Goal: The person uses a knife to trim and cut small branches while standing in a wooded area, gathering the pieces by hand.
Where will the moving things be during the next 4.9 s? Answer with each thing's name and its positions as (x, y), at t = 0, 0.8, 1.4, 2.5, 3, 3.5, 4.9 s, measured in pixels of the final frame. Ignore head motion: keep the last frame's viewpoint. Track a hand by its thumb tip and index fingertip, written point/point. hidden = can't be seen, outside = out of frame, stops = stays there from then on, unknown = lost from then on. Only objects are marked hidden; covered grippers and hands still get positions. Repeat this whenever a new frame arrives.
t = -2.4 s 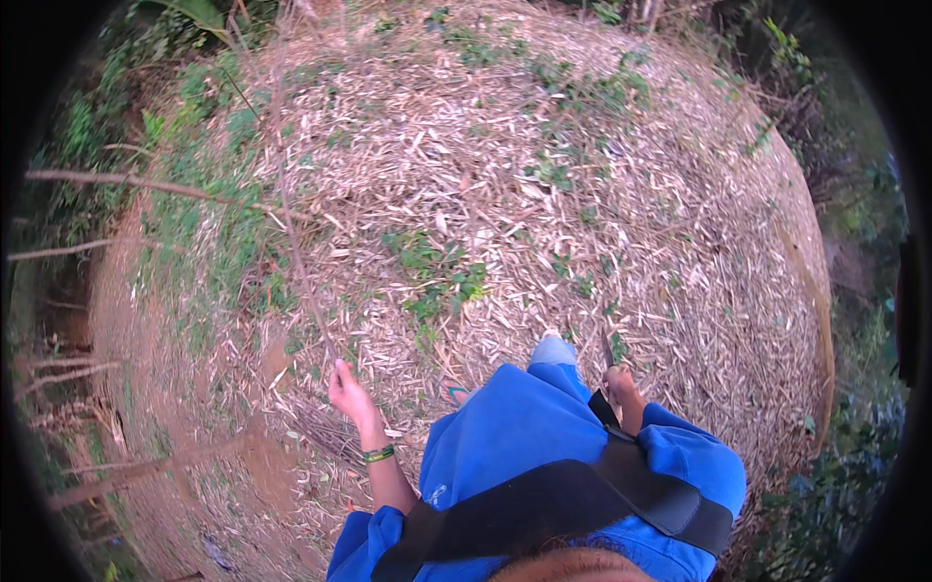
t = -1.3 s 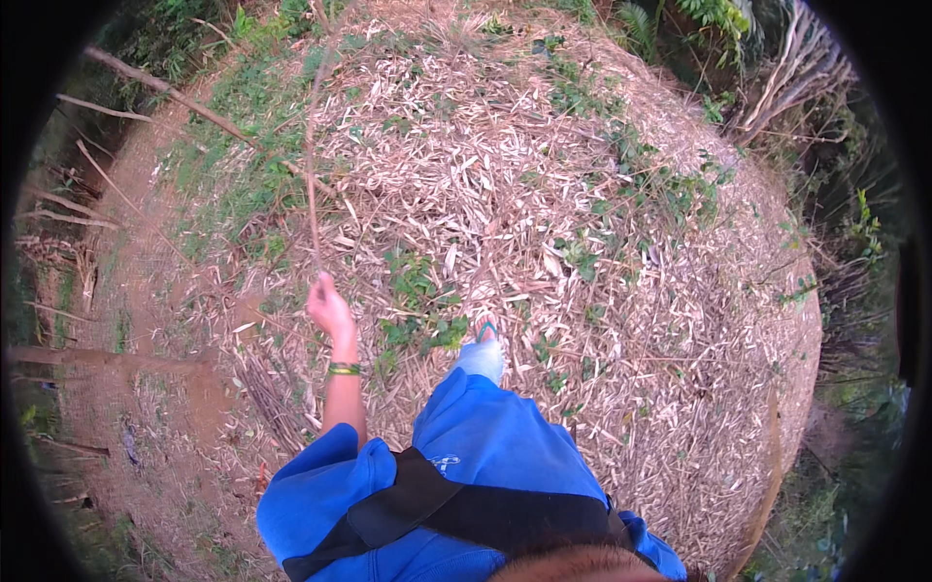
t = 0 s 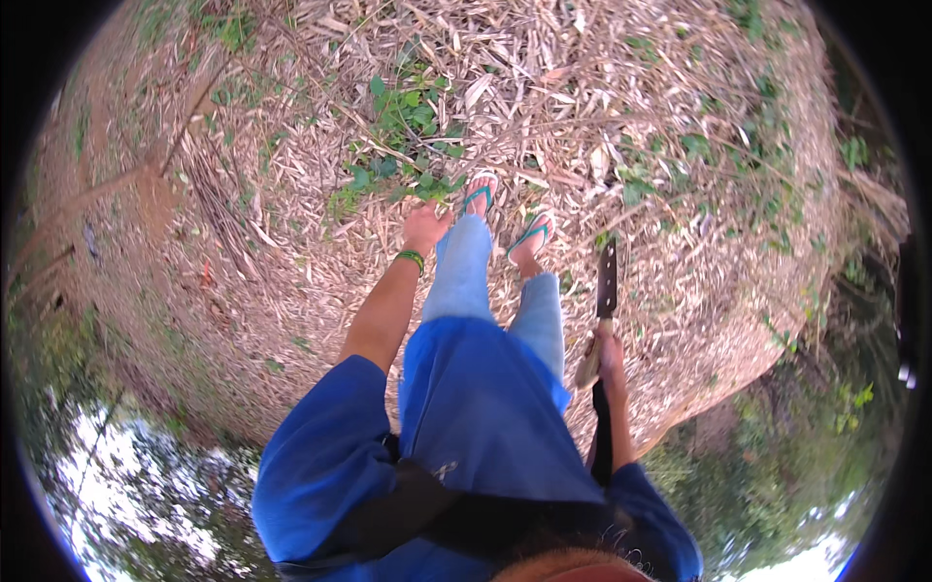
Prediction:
machete with wooden handle: (606, 298) (624, 315) (640, 273) (782, 245) (847, 318) hidden hidden
forked branch with thin twigs: hidden (600, 117) (363, 199) outside (685, 546) hidden hidden
left hand: (451, 211)/(436, 201) (551, 138)/(542, 142) (498, 141)/(452, 169) unknown
right hand: (597, 327)/(593, 332) (621, 336)/(617, 340) (636, 291)/(634, 298) (779, 271)/(738, 248) (835, 322)/(831, 309) unknown

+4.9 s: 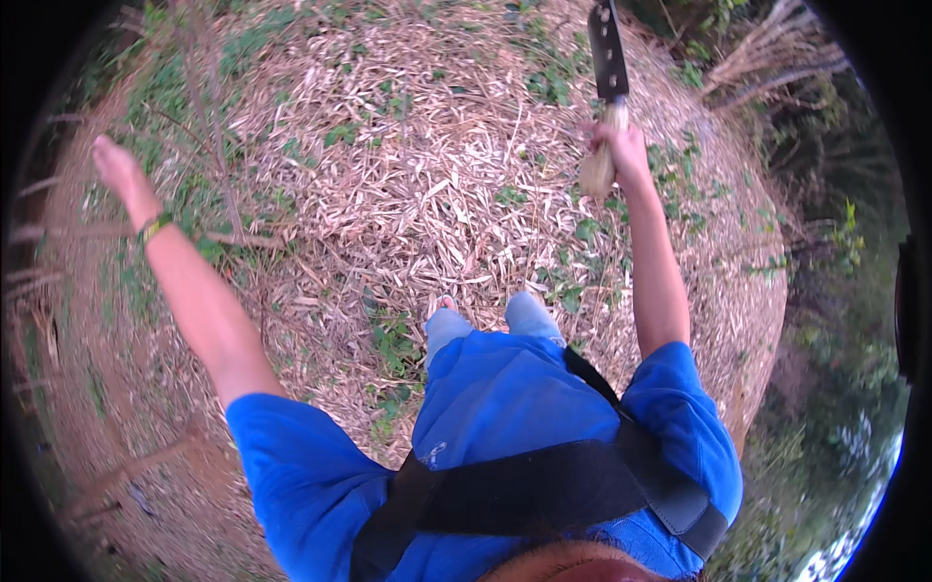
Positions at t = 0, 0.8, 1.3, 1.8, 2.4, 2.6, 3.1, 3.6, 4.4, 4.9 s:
machete with wooden handle: (610, 84) (638, 160) (644, 181) (624, 191) (617, 195) (610, 194) (668, 232) (712, 335) (660, 426) (651, 410)
thick bamboo pole with twiggy nodes: hidden (543, 127) (543, 127) (543, 127) (546, 134) (534, 129) (511, 159) (513, 163) (484, 257) (458, 285)
left hand: (101, 140)/(107, 141) (439, 241)/(431, 248) (586, 139)/(579, 142) (589, 147)/(583, 154) (580, 129)/(581, 141) (579, 136)/(578, 139) (563, 183)/(558, 187) (567, 206)/(564, 208) (537, 329)/(531, 335) (504, 366)/(500, 371)
right hand: (597, 135)/(598, 137) (605, 329)/(605, 333) (638, 198)/(637, 198) (613, 194)/(614, 195) (609, 202)/(607, 202) (606, 205)/(604, 205) (667, 253)/(666, 254) (704, 354)/(701, 356) (677, 468)/(675, 471) (643, 438)/(644, 442)

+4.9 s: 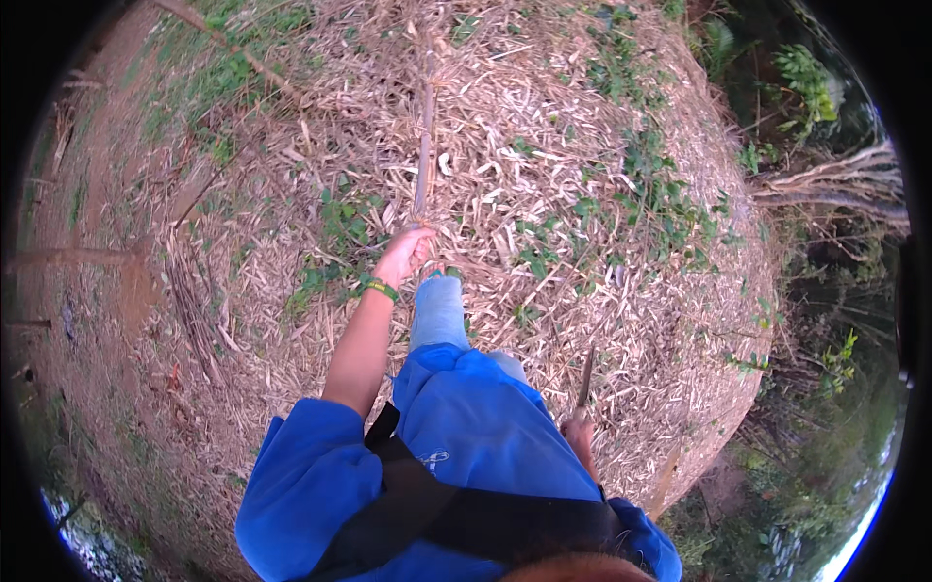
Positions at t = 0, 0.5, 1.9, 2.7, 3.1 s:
machete with wooden handle: (584, 390) (431, 117) (448, 58) (492, 63) (507, 61)
thick bamboo pole with twiggy nodes: (425, 145) (404, 142) (426, 95) (452, 42) outside
left hand: (432, 230)/(426, 233) (403, 217)/(398, 221) (433, 160)/(421, 164) (441, 13)/(476, 31) outside
right hand: (563, 419)/(564, 426) (471, 148)/(476, 137) (462, 77)/(464, 77) (498, 93)/(499, 95) (512, 96)/(513, 98)

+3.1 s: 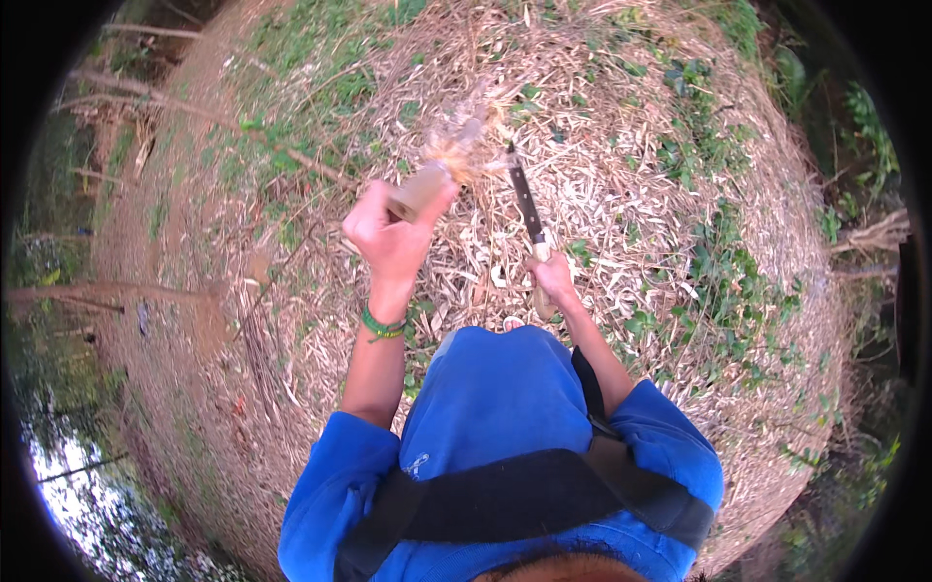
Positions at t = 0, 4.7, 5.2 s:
machete with wooden handle: (530, 215) outside (436, 11)
thick bamboo pole with twiggy nodes: (454, 150) hidden outside
right hand: (532, 263)/(533, 265) outside/(463, 4) (445, 22)/(441, 46)

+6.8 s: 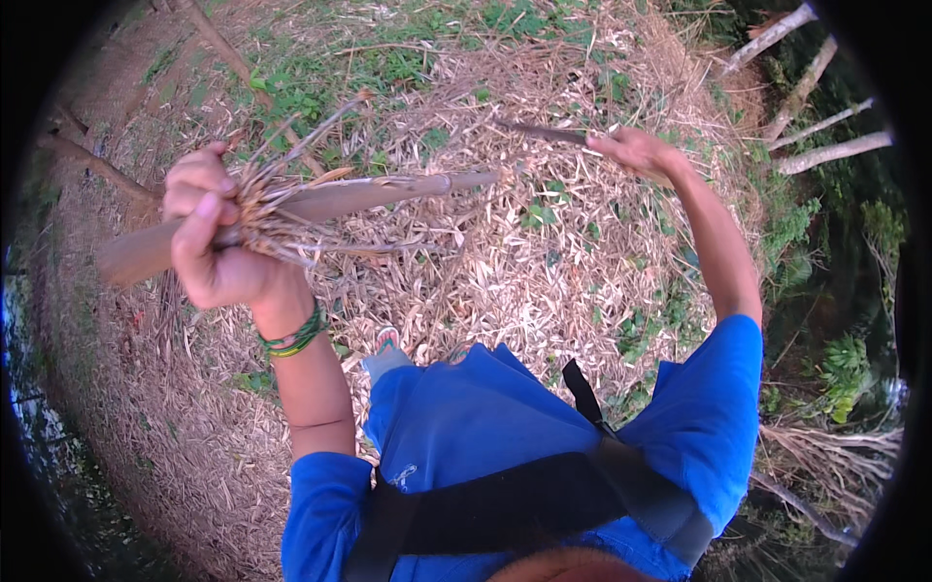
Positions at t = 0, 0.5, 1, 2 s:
machete with wooden handle: (561, 135) (544, 174) (556, 189) (551, 281)
thick bamboo pole with twiggy nodes: (320, 201) (487, 293) (527, 259) (520, 173)
left hand: (204, 218)/(225, 216) (445, 343)/(420, 330) (518, 242)/(507, 212) outside
right hand: (593, 151)/(623, 162) (551, 171)/(587, 172) (574, 205)/(585, 230) (561, 353)/(585, 352)

